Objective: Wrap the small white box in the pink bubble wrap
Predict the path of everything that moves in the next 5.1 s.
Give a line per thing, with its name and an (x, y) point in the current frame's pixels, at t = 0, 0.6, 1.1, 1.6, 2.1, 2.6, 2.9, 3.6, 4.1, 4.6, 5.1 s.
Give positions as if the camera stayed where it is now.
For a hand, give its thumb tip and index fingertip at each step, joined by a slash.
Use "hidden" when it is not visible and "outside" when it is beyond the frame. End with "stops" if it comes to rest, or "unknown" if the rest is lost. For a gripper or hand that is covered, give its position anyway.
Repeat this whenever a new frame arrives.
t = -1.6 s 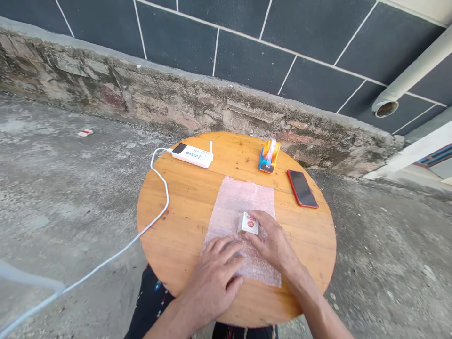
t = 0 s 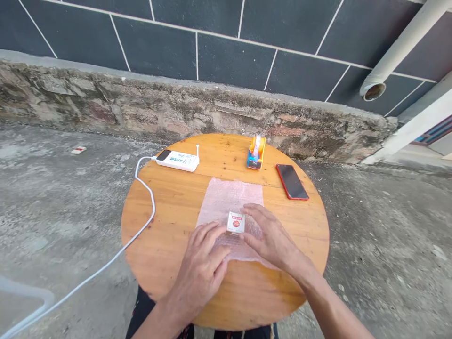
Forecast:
small white box with red logo: (236, 224) (235, 226) (242, 231) (242, 231) (242, 231) (242, 231) (242, 231) (235, 232) (234, 239) stops
pink bubble wrap sheet: (232, 220) (233, 226) (234, 218) (233, 217) (234, 222) (236, 224) (234, 234) (234, 235) (233, 223) (234, 227) (235, 227)
left hand: (219, 253)/(231, 256) (220, 255)/(229, 262) (229, 230)/(236, 233) (233, 226)/(237, 232) (232, 230)/(237, 237) (231, 234)/(236, 241) (221, 267)/(229, 276) (222, 267)/(230, 278) (231, 224)/(237, 232) (231, 228)/(237, 233) (230, 230)/(237, 230)
right hand: (245, 233)/(241, 213) (240, 236)/(235, 212) (265, 232)/(255, 215) (259, 234)/(252, 219) (260, 233)/(250, 222) (268, 228)/(260, 226) (257, 238)/(249, 225) (240, 245)/(232, 216) (262, 232)/(258, 214) (264, 232)/(264, 218) (266, 228)/(267, 215)

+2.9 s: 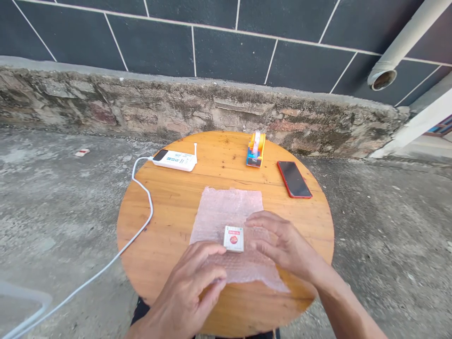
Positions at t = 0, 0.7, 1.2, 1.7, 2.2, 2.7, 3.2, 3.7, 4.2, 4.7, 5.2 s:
pink bubble wrap sheet: (232, 235) (228, 237) (233, 224) (234, 228) (234, 228) (233, 225) (228, 225) (225, 225) (228, 224) stops
left hand: (215, 273)/(224, 283) (216, 273)/(224, 286) (226, 227)/(233, 235) (227, 230)/(233, 235) (226, 233)/(234, 232) (228, 232)/(235, 228) (202, 233)/(206, 228) (191, 253)/(190, 250) (212, 236)/(210, 243) (212, 238)/(201, 216) (211, 236)/(193, 220)
right hand: (254, 241)/(245, 227) (237, 248)/(228, 217) (259, 235)/(255, 215) (262, 233)/(263, 219) (264, 229)/(266, 215) (242, 252)/(228, 247) (236, 246)/(227, 243) (236, 245)/(226, 242) (235, 246)/(228, 243) (233, 245)/(230, 246) (230, 254)/(228, 246)

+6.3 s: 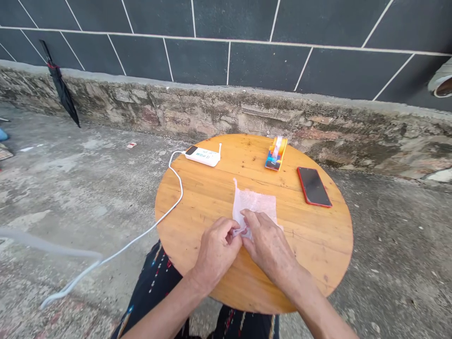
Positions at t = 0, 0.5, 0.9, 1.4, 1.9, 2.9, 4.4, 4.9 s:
pink bubble wrap sheet: (253, 211) (254, 212) (254, 210) (255, 221) (255, 221) (254, 219) (245, 213) (246, 212)
left hand: (235, 233)/(240, 234) (236, 241)/(248, 241) (236, 248)/(254, 241) (242, 248)/(252, 247) (235, 243)/(252, 242) (237, 239)/(246, 246) (234, 240)/(244, 247) (233, 236)/(239, 235)
right hand: (251, 234)/(241, 219) (253, 240)/(248, 215) (255, 239)/(244, 215) (293, 247)/(293, 242) (273, 243)/(270, 242) (265, 235)/(272, 246) (251, 231)/(246, 244) (246, 242)/(243, 236)

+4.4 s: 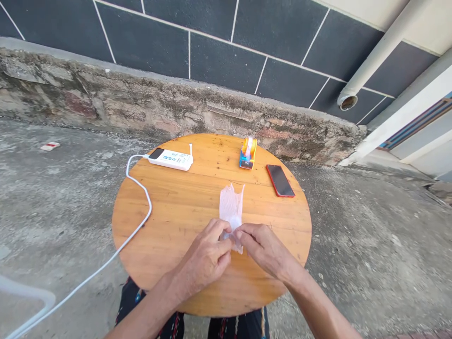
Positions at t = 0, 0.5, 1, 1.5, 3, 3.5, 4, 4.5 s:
pink bubble wrap sheet: (232, 217) (232, 215) (233, 215) (233, 226) (232, 228) (233, 229) (233, 229) (233, 225)
left hand: (224, 246)/(235, 251) (223, 243)/(230, 241) (230, 234)/(229, 233) (228, 245)/(229, 243) (228, 244)/(241, 226) (232, 242)/(241, 239) stops
right hand: (241, 234)/(237, 248) (236, 245)/(232, 240) (241, 249)/(236, 238) (241, 254)/(242, 250) (234, 221)/(231, 226) (233, 219)/(224, 225) (236, 218)/(227, 221) (239, 204)/(240, 201)

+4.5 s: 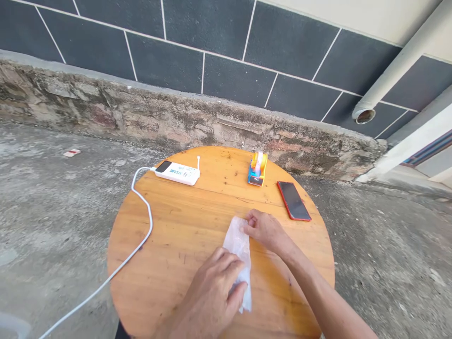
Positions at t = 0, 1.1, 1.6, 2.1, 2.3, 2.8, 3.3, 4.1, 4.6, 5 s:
small white box with red logo: hidden hidden hidden hidden hidden hidden hidden (224, 257) (227, 258) (225, 267)
pink bubble wrap sheet: (238, 256) (240, 259) (243, 268) (239, 278) (238, 281) (231, 285) (230, 283) (224, 253) (226, 253) (224, 264)
left hand: (235, 280)/(246, 281) (236, 279)/(247, 273) (234, 281)/(248, 271) (234, 279)/(236, 289) (230, 284)/(241, 283) (225, 299)/(234, 280) (220, 300)/(231, 274) (218, 257)/(224, 238) (218, 277)/(229, 243) (214, 281)/(231, 255)
right hand: (246, 228)/(247, 225) (243, 236)/(247, 238) (247, 263)/(255, 273) (246, 280)/(252, 289) (246, 288)/(248, 295) (249, 294)/(242, 300) (240, 287)/(242, 294) (223, 236)/(227, 237) (225, 234)/(229, 235) (223, 244)/(228, 246)

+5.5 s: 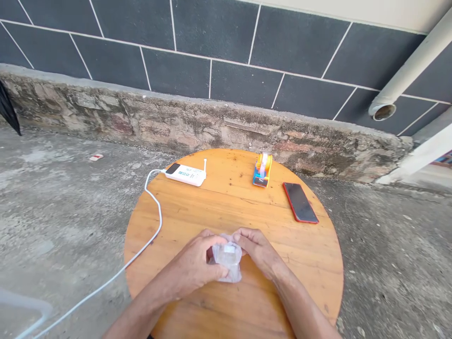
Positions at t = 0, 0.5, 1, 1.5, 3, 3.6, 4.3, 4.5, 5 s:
small white box with red logo: (227, 258) (226, 254) (227, 254) (228, 248) (228, 248) (229, 254) (229, 256) (228, 261) (228, 262)
pink bubble wrap sheet: (227, 258) (226, 255) (226, 252) (227, 247) (228, 250) (228, 256) (227, 258) (227, 261) (226, 262)
left hand: (221, 270)/(232, 256) (224, 268)/(224, 236) (224, 268)/(213, 223) (222, 265)/(217, 225) (228, 252)/(218, 221) (228, 260)/(220, 226) (229, 261)/(221, 226) (228, 265)/(221, 228) (226, 269)/(223, 230)
right hand: (233, 235)/(233, 247) (228, 272)/(228, 248) (229, 270)/(226, 247) (229, 263)/(226, 235) (228, 261)/(225, 236) (232, 263)/(235, 235) (233, 266)/(240, 236) (244, 248)/(243, 236) (234, 231)/(235, 235)

